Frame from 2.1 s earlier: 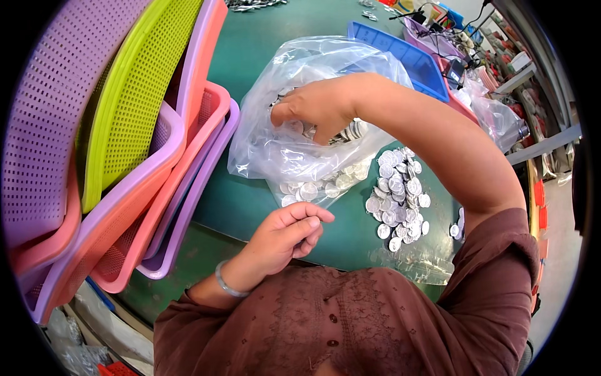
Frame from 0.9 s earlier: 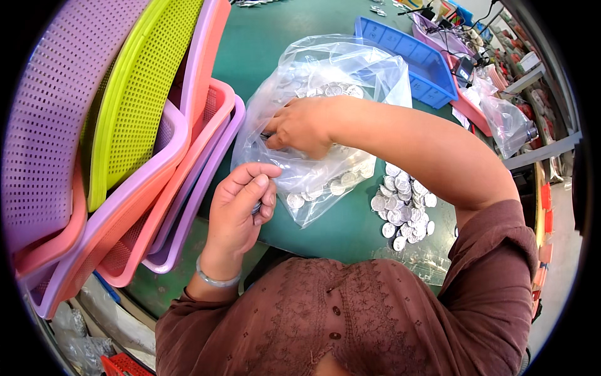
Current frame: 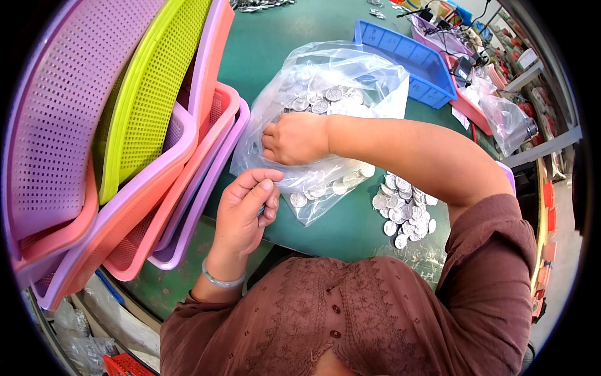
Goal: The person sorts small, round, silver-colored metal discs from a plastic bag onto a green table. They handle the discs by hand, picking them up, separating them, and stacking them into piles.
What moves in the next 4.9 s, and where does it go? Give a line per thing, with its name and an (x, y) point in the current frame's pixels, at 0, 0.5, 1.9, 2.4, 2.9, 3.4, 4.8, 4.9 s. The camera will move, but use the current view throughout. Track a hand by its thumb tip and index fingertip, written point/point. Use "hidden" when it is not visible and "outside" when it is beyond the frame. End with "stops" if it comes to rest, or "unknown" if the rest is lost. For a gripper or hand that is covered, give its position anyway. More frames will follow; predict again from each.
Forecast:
handful of silver metal discs: hidden (305, 94) (402, 201) (398, 213) (402, 228) (411, 233) (417, 238) (417, 240)
round silver metal disc: hidden hidden hidden hidden (423, 214) (434, 223) (449, 231) (451, 234)
left hand: (268, 182)/(279, 176) (269, 151)/(279, 145) (396, 180)/(417, 184) (399, 190)/(415, 196) (409, 205)/(418, 214) (423, 214)/(427, 218) (427, 220)/(434, 230) (427, 221)/(434, 231)
right hand: (281, 158)/(281, 150) (304, 103)/(299, 92) (401, 202)/(411, 189) (430, 212)/(429, 199) (432, 215)/(428, 210) (442, 227)/(438, 220) (449, 235)/(444, 221) (451, 236)/(447, 222)

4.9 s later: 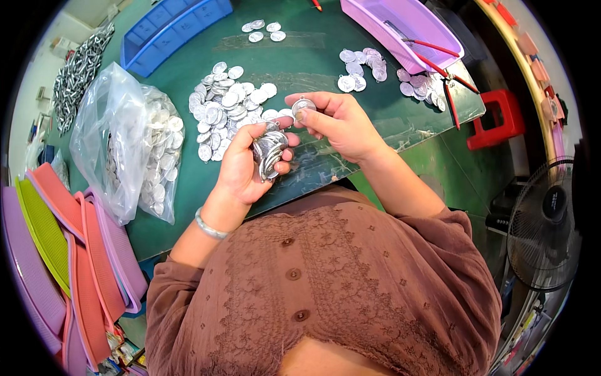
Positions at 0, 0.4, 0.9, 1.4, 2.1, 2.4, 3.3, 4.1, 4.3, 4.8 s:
handful of silver metal discs: (269, 151) (275, 153) (280, 154) (290, 150) (296, 153) (293, 149) (295, 151) stops
round silver metal disc: (303, 109) (307, 112) (312, 113) (354, 90) hidden hidden hidden hidden hidden hidden
round silver metal disc: hidden hidden hidden hidden (307, 125) (303, 120) (311, 119) (317, 115) (317, 115) (331, 109)
left hand: (262, 124)/(288, 123) (270, 128)/(294, 124) (276, 128)/(300, 124) (281, 120)/(317, 121) (291, 121)/(316, 131) (288, 116)/(309, 124) (290, 119)/(313, 129) (285, 120)/(315, 127) (285, 121)/(312, 127) (278, 116)/(318, 128)
right hand: (301, 113)/(287, 102) (304, 119)/(293, 106) (310, 120)/(307, 112) (353, 87)/(352, 82) (315, 113)/(311, 116) (319, 124)/(309, 118) (321, 116)/(312, 112) (328, 108)/(317, 105) (328, 110)/(315, 106) (336, 103)/(327, 98)

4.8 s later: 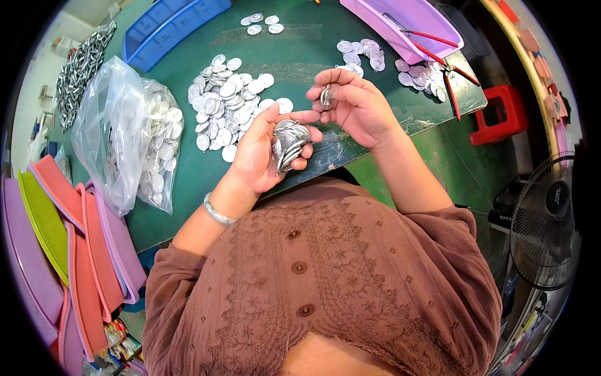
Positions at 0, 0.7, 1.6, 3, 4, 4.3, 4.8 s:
left hand: (273, 104)/(314, 116) (276, 104)/(313, 125) (287, 113)/(301, 118) (285, 114)/(311, 117) (280, 118)/(297, 123) (280, 117)/(296, 118) (295, 113)/(300, 116)
right hand: (331, 91)/(322, 86) (300, 121)/(300, 125) (304, 108)/(299, 103) (312, 133)/(308, 131) (315, 107)/(314, 108) (319, 101)/(317, 102) (309, 110)/(296, 107)

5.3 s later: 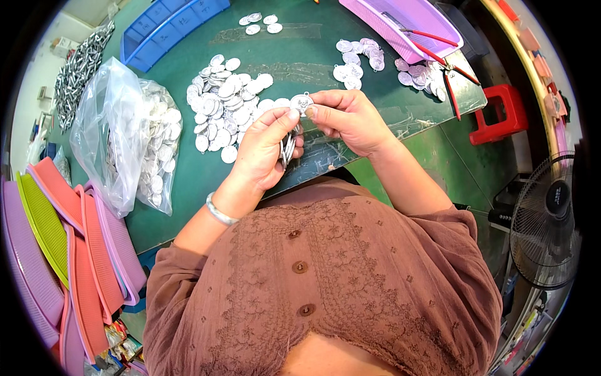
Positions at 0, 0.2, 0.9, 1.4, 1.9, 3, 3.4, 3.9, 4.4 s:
handful of silver metal discs: (288, 148) (286, 140) (286, 145) (277, 151) (264, 148) (179, 185) (187, 182) (194, 177) (193, 173)
small stack of silver discs: hidden hidden hidden hidden hidden hidden (189, 166) (199, 152) (213, 136)
left hand: (292, 112)/(297, 115) (285, 110)/(302, 111) (283, 113)/(302, 109) (285, 119)/(289, 115) (258, 116)/(283, 115) (154, 178)/(172, 148) (168, 173)/(180, 143) (177, 164)/(189, 141) (175, 163)/(189, 139)
right hand: (310, 110)/(299, 107) (321, 95)/(312, 99) (309, 116)/(307, 115) (308, 105)/(306, 105) (303, 97)/(302, 102) (162, 154)/(159, 141) (201, 174)/(188, 155) (206, 149)/(207, 144) (216, 135)/(210, 126)

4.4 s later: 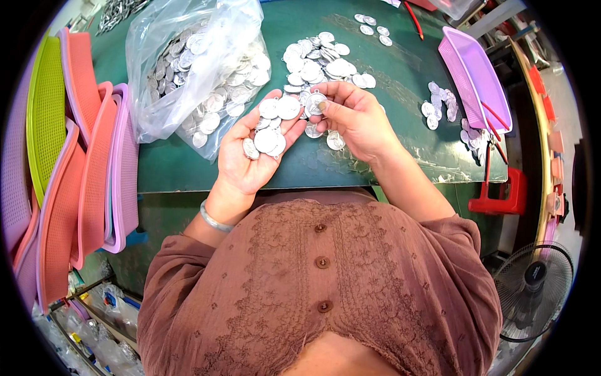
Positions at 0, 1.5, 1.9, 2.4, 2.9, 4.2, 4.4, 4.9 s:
handful of silver metal discs: (269, 129) (276, 134) (274, 136) (277, 137) (273, 136) (271, 129) (276, 139) (273, 137)
small stack of silver discs: (315, 103) (311, 111) (326, 108) (321, 114) (317, 105) (322, 124) (322, 124) (320, 129)
left hand: (256, 109)/(281, 93) (253, 107)/(291, 97) (268, 115)/(284, 99) (259, 109)/(285, 98) (247, 107)/(286, 94) (262, 110)/(283, 100) (287, 119)/(290, 109) (288, 115)/(285, 112)
right hand: (322, 104)/(313, 92) (304, 117)/(306, 103) (319, 102)/(316, 94) (301, 114)/(304, 113) (324, 102)/(318, 92) (316, 105)/(311, 106) stops

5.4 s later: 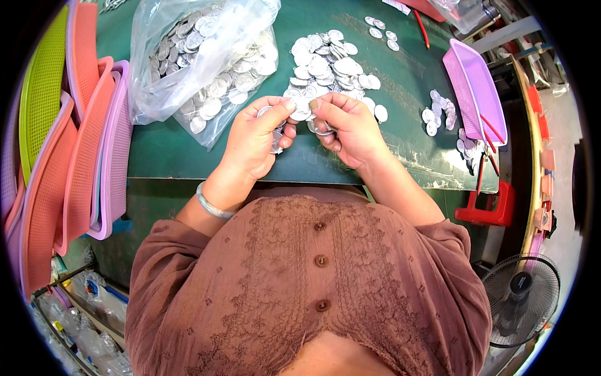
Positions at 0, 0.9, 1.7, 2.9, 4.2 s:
handful of silver metal discs: (273, 130) (282, 126) (279, 117) (265, 110) (282, 126)
small stack of silver discs: (323, 126) (329, 124) (333, 113) (315, 130) (325, 121)
left hand: (289, 103)/(291, 105) (285, 106)/(290, 108) (272, 96)/(290, 91) (258, 96)/(270, 84) (269, 94)/(297, 100)
right hand: (316, 103)/(315, 109) (324, 99)/(319, 105) (335, 103)/(330, 101) (314, 117)/(312, 119) (313, 122)/(313, 120)

